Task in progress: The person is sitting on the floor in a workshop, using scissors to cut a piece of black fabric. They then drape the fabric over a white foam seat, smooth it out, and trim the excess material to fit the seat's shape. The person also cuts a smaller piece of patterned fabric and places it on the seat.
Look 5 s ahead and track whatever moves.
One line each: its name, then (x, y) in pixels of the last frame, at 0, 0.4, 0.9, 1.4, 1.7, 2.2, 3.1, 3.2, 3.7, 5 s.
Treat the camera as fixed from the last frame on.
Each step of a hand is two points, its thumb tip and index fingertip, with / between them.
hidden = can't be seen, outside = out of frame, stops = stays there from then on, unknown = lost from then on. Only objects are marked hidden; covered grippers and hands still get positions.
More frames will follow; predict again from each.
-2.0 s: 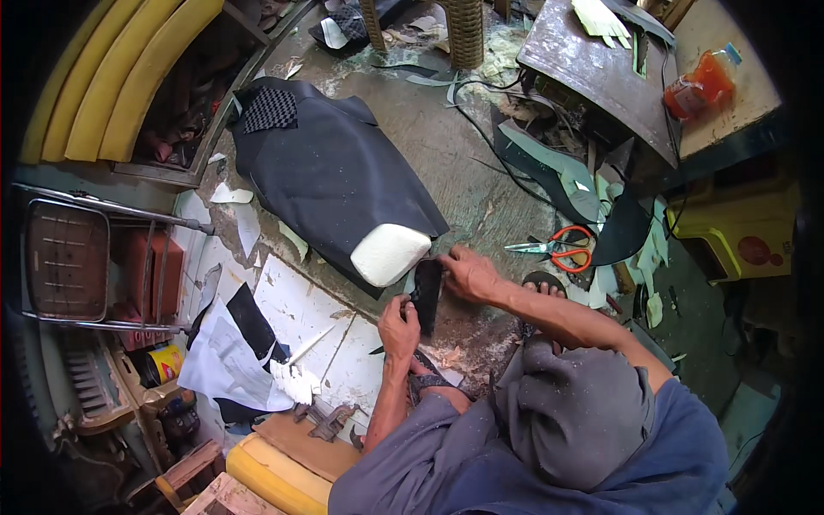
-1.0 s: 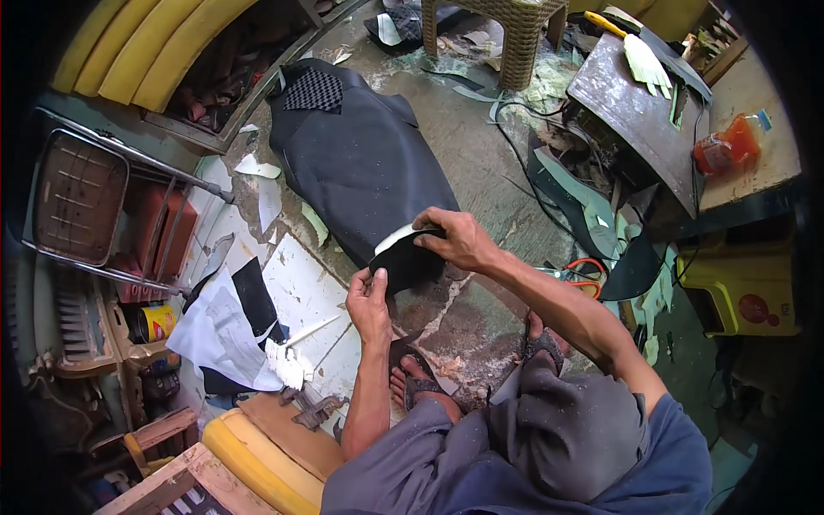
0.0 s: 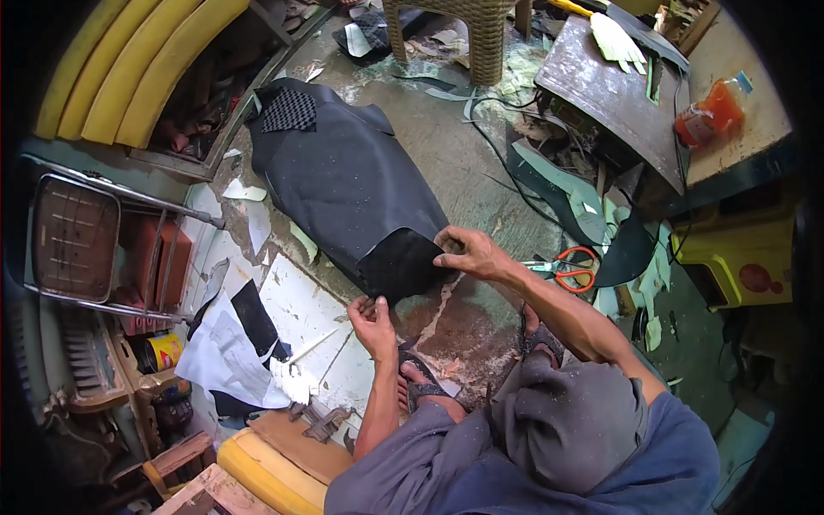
small black checkered fabric piece: (402, 265) (388, 305) (392, 295) (388, 263) (391, 270) (394, 269) (390, 265) (390, 266) (393, 268) (409, 277)
orange-handled scissors: (564, 268) (564, 268) (564, 268) (564, 268) (564, 268) (553, 266) (502, 312) (491, 309) (477, 299) (469, 304)
left hand: (382, 298)/(367, 297) (362, 303)/(390, 280) (383, 289)/(379, 273) (369, 274)/(361, 266) (395, 292)/(409, 277) (413, 280)/(413, 272) (417, 281)/(411, 268) (417, 281)/(413, 268) (422, 284)/(416, 269) (427, 289)/(426, 276)
right hand: (439, 265)/(439, 248) (395, 307)/(395, 290) (407, 292)/(411, 274) (410, 275)/(419, 276) (418, 282)/(424, 283) (558, 279)/(556, 260) (506, 339)/(524, 305) (492, 340)/(513, 305) (481, 327)/(499, 299) (467, 328)/(489, 309)

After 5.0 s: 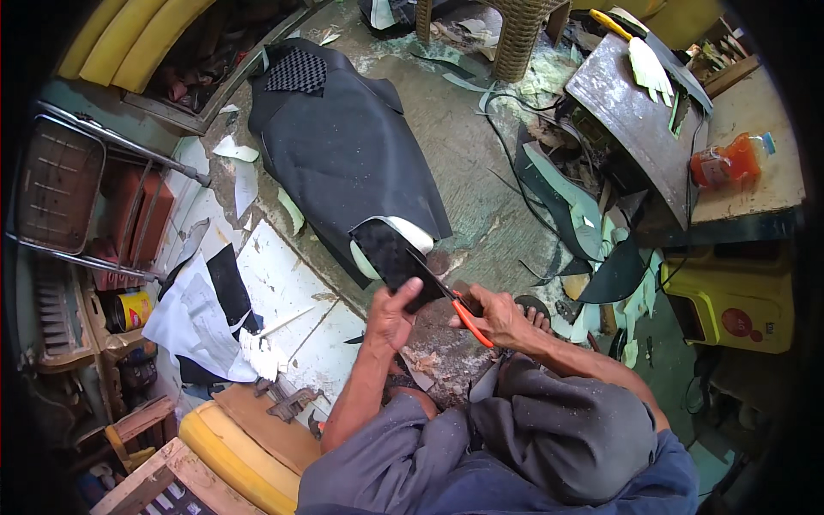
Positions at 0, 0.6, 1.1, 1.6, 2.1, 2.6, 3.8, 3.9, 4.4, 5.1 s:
small black checkered fabric piece: (395, 264) (403, 271) (405, 276) (408, 280) (413, 284) (409, 293) (399, 312) (400, 310) (399, 317) (406, 323)
orange-handled scissors: (456, 301) (456, 309) (452, 308) (450, 302) (455, 304) (452, 302) (474, 297) (471, 301) (461, 304) (462, 307)
left hand: (413, 279)/(413, 266) (408, 266)/(401, 250) (412, 272)/(404, 255) (418, 279)/(410, 262) (410, 255)/(411, 246) (412, 266)/(415, 260) (402, 282)/(405, 276) (396, 280)/(399, 271) (397, 291)/(399, 277) (405, 300)/(410, 290)
right hand: (450, 325)/(472, 308) (457, 328)/(477, 311) (450, 329)/(468, 307) (446, 325)/(462, 303) (452, 320)/(465, 299) (452, 321)/(462, 298) (485, 320)/(500, 288) (481, 325)/(493, 288) (473, 335)/(491, 290) (474, 332)/(488, 291)

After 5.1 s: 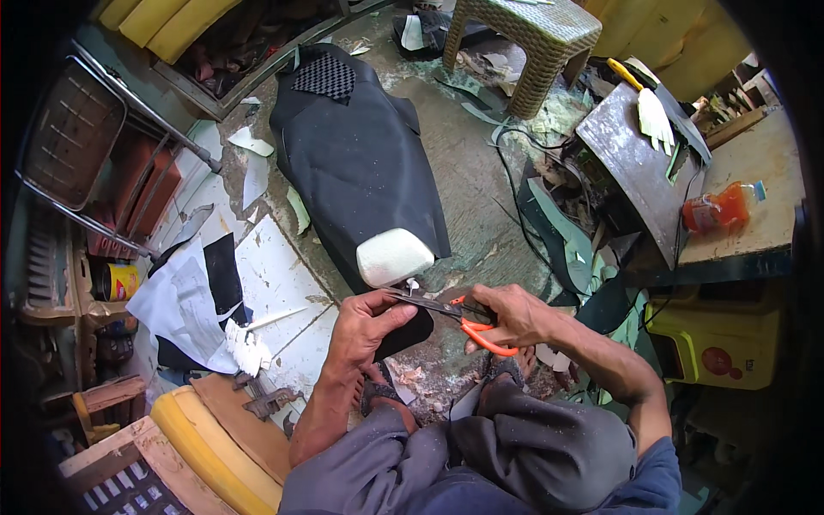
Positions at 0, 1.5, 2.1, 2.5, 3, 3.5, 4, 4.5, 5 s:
small black checkered fabric piece: (406, 330) (418, 351) (405, 327) (397, 318) (398, 268) (390, 264) (397, 261) (394, 260) (403, 261)
orange-handled scissors: (463, 318) (492, 341) (540, 275) (549, 281) stops
left hand: (408, 307)/(413, 299) (430, 343)/(431, 340) (408, 317)/(409, 307) (357, 313)/(386, 292) (370, 275)/(367, 273) (359, 257)/(354, 258) (358, 257)/(351, 258) (359, 258)/(347, 255) (377, 240)/(373, 234)
right hand: (468, 346)/(485, 310) (501, 359)/(505, 327) (517, 309)/(522, 282) (416, 326)/(420, 307) (415, 262)/(427, 252) (415, 257)/(432, 250) (431, 270)/(440, 257) (434, 266)/(440, 250) (469, 240)/(473, 232)

